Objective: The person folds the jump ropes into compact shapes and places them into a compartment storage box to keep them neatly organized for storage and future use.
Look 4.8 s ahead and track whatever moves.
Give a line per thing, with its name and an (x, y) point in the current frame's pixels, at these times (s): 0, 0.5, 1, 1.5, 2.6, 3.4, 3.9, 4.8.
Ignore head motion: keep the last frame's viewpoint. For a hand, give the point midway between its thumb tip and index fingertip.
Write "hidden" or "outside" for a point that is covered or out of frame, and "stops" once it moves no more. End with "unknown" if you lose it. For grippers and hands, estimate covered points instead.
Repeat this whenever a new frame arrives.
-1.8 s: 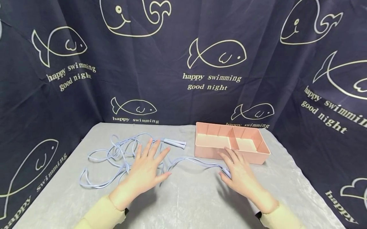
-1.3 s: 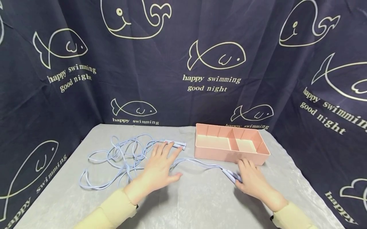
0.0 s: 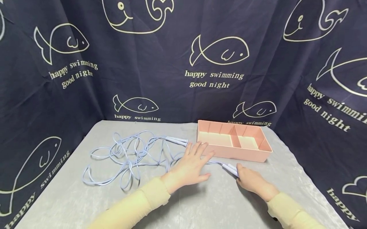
light blue jump rope: (231, 169) (228, 160) (220, 155) (215, 153) (207, 149) (207, 146) (216, 137) (216, 133)
left hand: (216, 164) (215, 161) (211, 153) (211, 151) (206, 149) (197, 148) (189, 152) (191, 159)
right hand: (242, 177) (240, 167) (234, 159) (230, 156) (221, 146) (227, 146) (236, 141) (238, 135)

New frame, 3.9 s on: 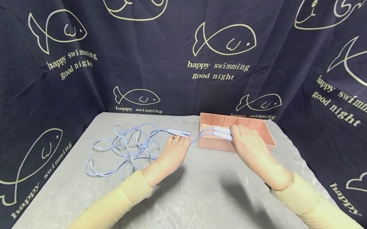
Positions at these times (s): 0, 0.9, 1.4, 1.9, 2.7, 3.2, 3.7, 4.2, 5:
light blue jump rope: (220, 133) (221, 129) (211, 139) (203, 150) (206, 149) (214, 136) (217, 134) (212, 144) (199, 159)
left hand: (191, 147) (193, 153) (204, 140) (203, 135) (195, 137) (194, 151) (205, 157) (205, 139) (204, 119)
right hand: (240, 136) (242, 130) (228, 136) (215, 142) (222, 140) (231, 131) (233, 132) (223, 140) (212, 148)

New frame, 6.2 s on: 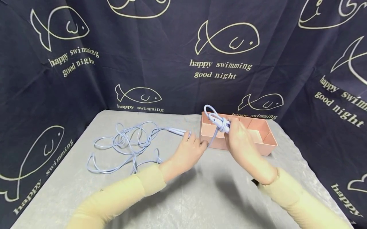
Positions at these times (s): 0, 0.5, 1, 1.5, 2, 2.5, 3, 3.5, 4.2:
light blue jump rope: (221, 124) (220, 121) (209, 133) (201, 155) (197, 159) (203, 153) (211, 143) (220, 125) (221, 116)
left hand: (205, 145) (208, 155) (216, 143) (203, 117) (191, 114) (189, 122) (186, 131) (196, 154) (204, 152)
right hand: (232, 125) (233, 122) (222, 133) (212, 147) (209, 149) (216, 144) (224, 139) (228, 122) (232, 115)

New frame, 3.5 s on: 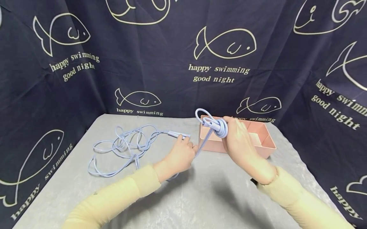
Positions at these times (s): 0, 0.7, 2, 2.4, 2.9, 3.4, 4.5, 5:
light blue jump rope: (219, 127) (220, 119) (198, 164) (198, 163) (205, 151) (208, 139) (208, 131) (200, 152)
left hand: (195, 157) (203, 155) (197, 119) (193, 120) (190, 129) (197, 145) (206, 146) (200, 128)
right hand: (227, 124) (231, 118) (208, 154) (207, 155) (210, 149) (213, 137) (221, 130) (209, 145)

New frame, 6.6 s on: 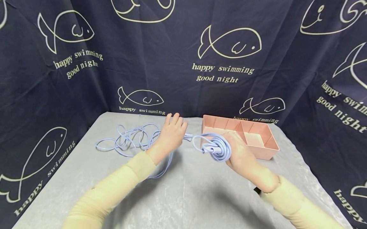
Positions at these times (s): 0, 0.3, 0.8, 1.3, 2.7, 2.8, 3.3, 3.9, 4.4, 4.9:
light blue jump rope: (218, 148) (224, 136) (222, 126) (216, 131) (200, 169) (200, 167) (205, 148) (218, 125) (219, 121) (213, 132)
left hand: (185, 129) (189, 136) (192, 146) (196, 145) (190, 124) (189, 126) (188, 137) (191, 155) (200, 161) (209, 145)
right hand: (223, 144) (230, 134) (232, 126) (230, 132) (206, 163) (207, 160) (211, 146) (225, 125) (231, 122) (225, 132)

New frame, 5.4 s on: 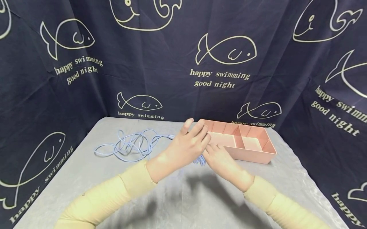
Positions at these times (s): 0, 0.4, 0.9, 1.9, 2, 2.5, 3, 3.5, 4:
light blue jump rope: (200, 160) (193, 175) (193, 182) (211, 141) (215, 137) (224, 122) (215, 128) (206, 144) (200, 163)
left hand: (207, 135) (202, 129) (194, 129) (184, 150) (186, 154) (195, 164) (203, 162) (196, 139) (195, 138)
right hand: (209, 150) (204, 166) (200, 172) (214, 141) (217, 136) (231, 125) (229, 131) (219, 139) (211, 155)

